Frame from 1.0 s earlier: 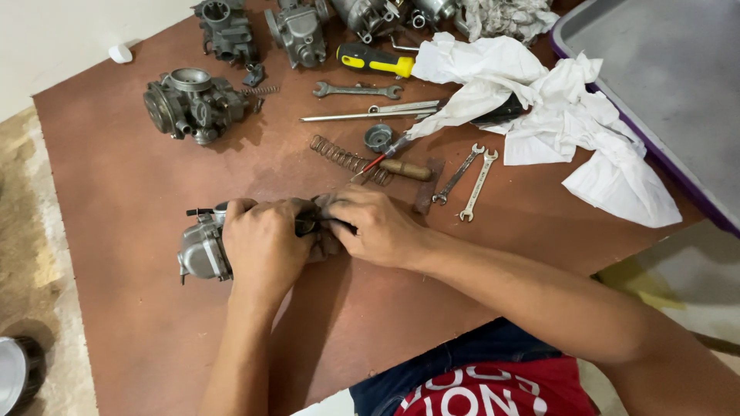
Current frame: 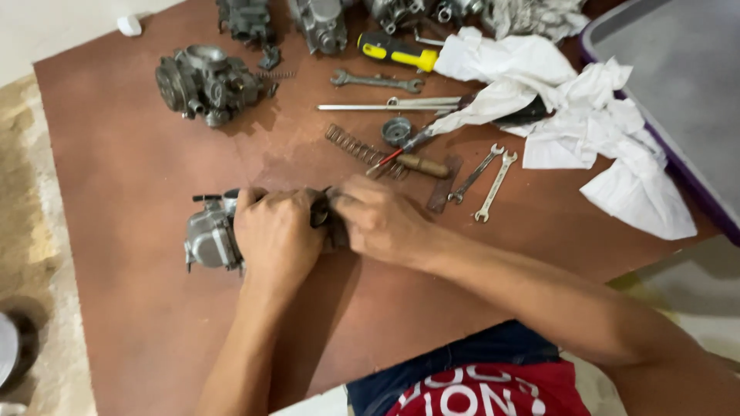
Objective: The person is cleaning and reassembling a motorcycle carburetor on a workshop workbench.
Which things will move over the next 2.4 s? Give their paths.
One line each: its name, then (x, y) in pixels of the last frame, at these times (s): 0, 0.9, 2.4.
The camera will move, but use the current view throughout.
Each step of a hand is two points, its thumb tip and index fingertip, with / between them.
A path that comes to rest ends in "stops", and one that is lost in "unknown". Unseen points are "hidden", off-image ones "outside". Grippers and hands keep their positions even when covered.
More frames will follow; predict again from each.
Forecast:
black round carburetor slide part: (319, 211) (320, 212) (334, 178)
left hand: (308, 214)/(315, 210) (306, 210)/(315, 211) (304, 183)/(316, 173)
right hand: (347, 208)/(346, 218) (347, 206)/(345, 215) (352, 166)/(359, 175)

